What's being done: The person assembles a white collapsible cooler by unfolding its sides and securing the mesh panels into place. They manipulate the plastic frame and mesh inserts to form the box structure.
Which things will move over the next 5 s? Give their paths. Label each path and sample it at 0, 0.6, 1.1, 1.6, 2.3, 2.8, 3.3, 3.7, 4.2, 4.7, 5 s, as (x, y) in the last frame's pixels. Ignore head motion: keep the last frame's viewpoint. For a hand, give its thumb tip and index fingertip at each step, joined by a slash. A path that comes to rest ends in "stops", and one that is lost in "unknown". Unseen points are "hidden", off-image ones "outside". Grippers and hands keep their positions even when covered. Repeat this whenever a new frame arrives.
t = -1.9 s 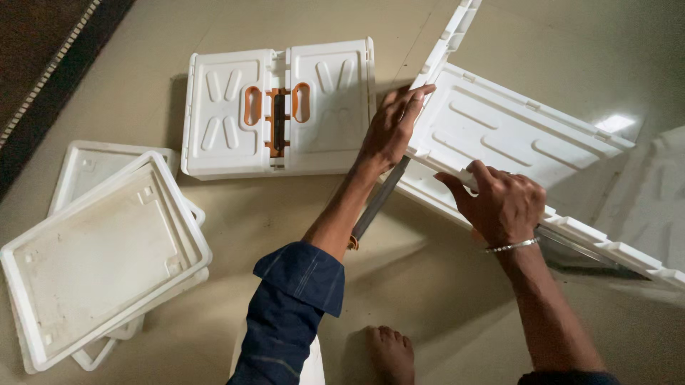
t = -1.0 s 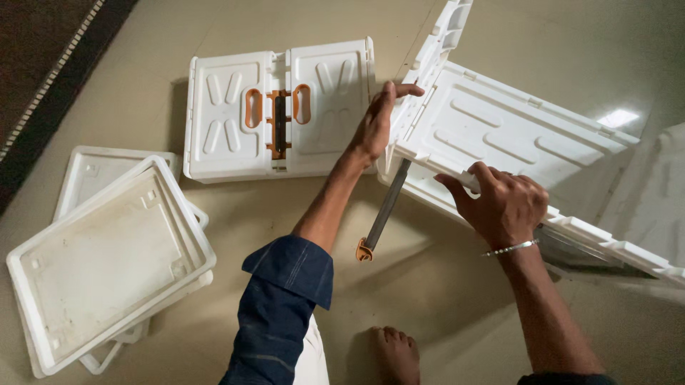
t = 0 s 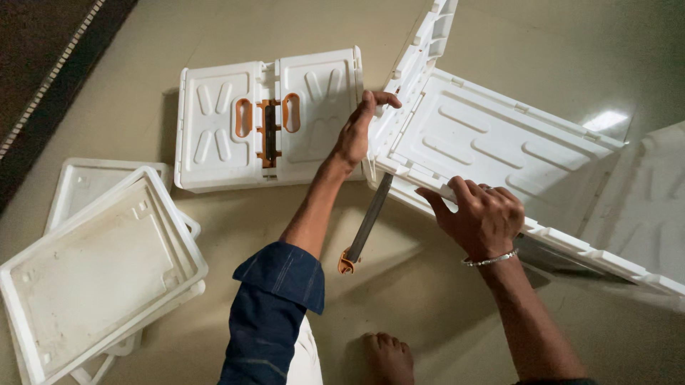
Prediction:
white collapsible box with tinted doors: (530, 182) (527, 182) (528, 182) (524, 180) (523, 179) (525, 178) (532, 178) (543, 179) (535, 180) (536, 172) (535, 165)
left hand: (365, 94)/(398, 108) (373, 102)/(403, 116) (362, 97)/(394, 112) (359, 95)/(393, 110) (352, 100)/(394, 117) (361, 100)/(402, 117) (392, 118)/(399, 114) (364, 107)/(368, 89) (361, 111)/(359, 100) (415, 163)/(399, 163) (414, 160)/(396, 168)
right hand: (422, 191)/(456, 202) (421, 188)/(454, 196) (421, 193)/(454, 200) (421, 195)/(454, 203) (417, 193)/(452, 203) (415, 184)/(453, 195) (417, 184)/(455, 195) (422, 183)/(461, 187) (424, 196)/(444, 186) (426, 192)/(450, 183) (474, 173)/(479, 188)

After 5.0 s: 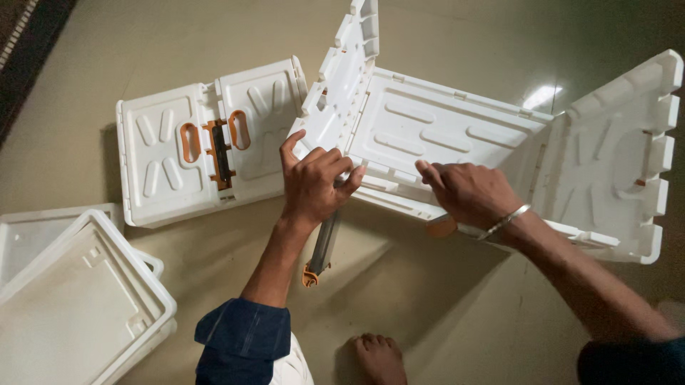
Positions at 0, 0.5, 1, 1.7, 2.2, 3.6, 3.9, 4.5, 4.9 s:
white collapsible box with tinted doors: (476, 156) (473, 146) (469, 147) (467, 138) (470, 135) (477, 135) (474, 133) (482, 133) (487, 134)
left hand: (364, 166)/(348, 175) (352, 171)/(339, 181) (346, 165)/(336, 179) (343, 169)/(332, 183) (353, 175)/(340, 184) (372, 115)/(353, 99) (347, 19)/outside (355, 24)/outside (358, 27)/outside
right hand: (424, 170)/(431, 183) (437, 182)/(408, 174) (437, 186)/(438, 173) (503, 95)/(504, 32) (496, 102)/(503, 38) (492, 87)/(513, 48) (474, 88)/(507, 9) (421, 23)/outside (438, 16)/(439, 3)

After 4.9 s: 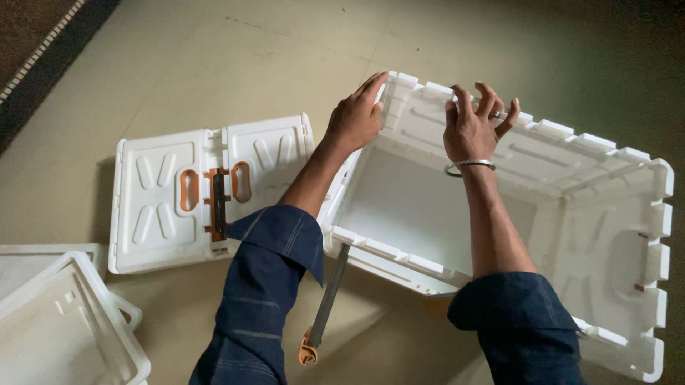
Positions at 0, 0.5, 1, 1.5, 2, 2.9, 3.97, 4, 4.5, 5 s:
white collapsible box with tinted doors: (492, 219) (486, 220) (485, 205) (478, 204) (474, 205) (475, 203) (467, 223) (466, 223) (472, 216) (473, 214)
left hand: (377, 104)/(383, 72) (394, 107)/(382, 77) (375, 140)/(366, 94) (377, 141)/(365, 95) (378, 143)/(363, 96) (360, 123)/(352, 114) (353, 164)/(344, 137) (353, 163)/(344, 137) (361, 148)/(357, 124) (350, 158)/(347, 125)
right hand: (452, 104)/(454, 93) (441, 112)/(451, 92) (438, 112)/(472, 68) (556, 155)/(613, 104) (621, 155)/(651, 152) (604, 149)/(661, 133) (344, 232)/(359, 216) stops

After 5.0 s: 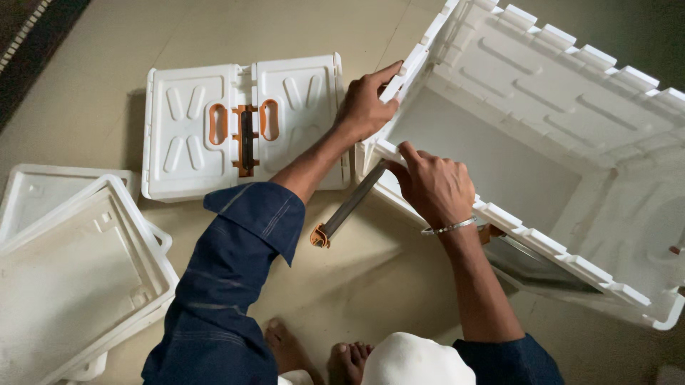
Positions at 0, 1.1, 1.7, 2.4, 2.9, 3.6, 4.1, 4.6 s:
white collapsible box with tinted doors: (530, 166) (496, 148) (504, 154) (507, 152) (506, 152) (511, 155) (511, 157) (511, 161)
left hand: (399, 97)/(400, 59) (385, 97)/(394, 57) (383, 96)/(394, 56) (388, 96)/(398, 58) (391, 92)/(399, 52) (392, 98)/(404, 57) (392, 105)/(410, 62) (416, 102)/(416, 71)
right hand: (386, 166)/(404, 155) (389, 181)/(406, 165) (365, 196)/(402, 141) (407, 172)/(420, 149) (404, 172)/(414, 157) (406, 172)/(415, 153) (403, 176)/(410, 150) (406, 179)/(415, 154)

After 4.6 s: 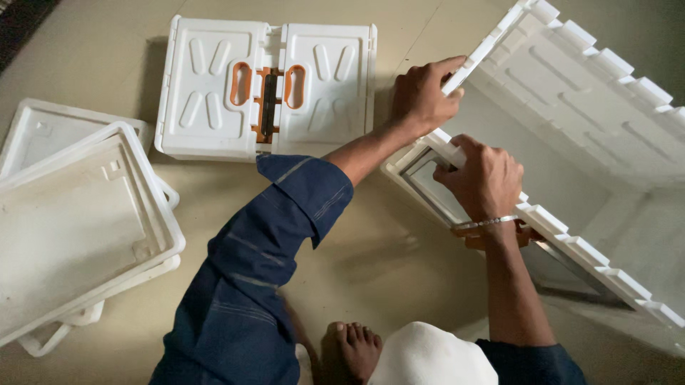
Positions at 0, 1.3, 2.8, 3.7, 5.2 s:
white collapsible box with tinted doors: (557, 163) (548, 191) (537, 190) (552, 189) (551, 197)
left hand: (460, 90)/(465, 57) (447, 88)/(430, 81) (447, 86)/(431, 78) (437, 78)/(423, 69) (450, 78)/(439, 73)
right hand: (440, 171)/(453, 145) (437, 174)/(447, 151) (413, 168)/(445, 140) (419, 153)/(431, 131) (400, 147)/(435, 134)

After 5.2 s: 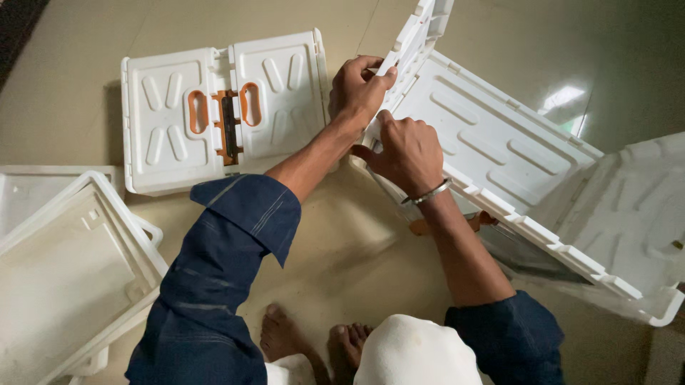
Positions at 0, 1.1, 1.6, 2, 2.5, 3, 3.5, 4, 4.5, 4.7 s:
white collapsible box with tinted doors: (514, 180) (515, 158) (518, 157) (517, 159) (517, 161) (516, 162) (515, 161) stops
left hand: (392, 74)/(383, 70) (393, 76)/(387, 66) (396, 77)/(388, 65) (395, 80)/(385, 67) (392, 84)/(384, 67) (383, 82)/(378, 60) (378, 81)/(376, 63) (382, 79)/(381, 60) (389, 80)/(386, 57) (388, 81)/(385, 59)
right hand: (355, 154)/(389, 134) (352, 137)/(389, 135) (356, 138)/(386, 131) (354, 143)/(387, 132) (374, 157)/(390, 120) (354, 152)/(386, 135) (351, 141)/(386, 144) (354, 144)/(391, 143) (368, 160)/(392, 125) (371, 159)/(393, 124)

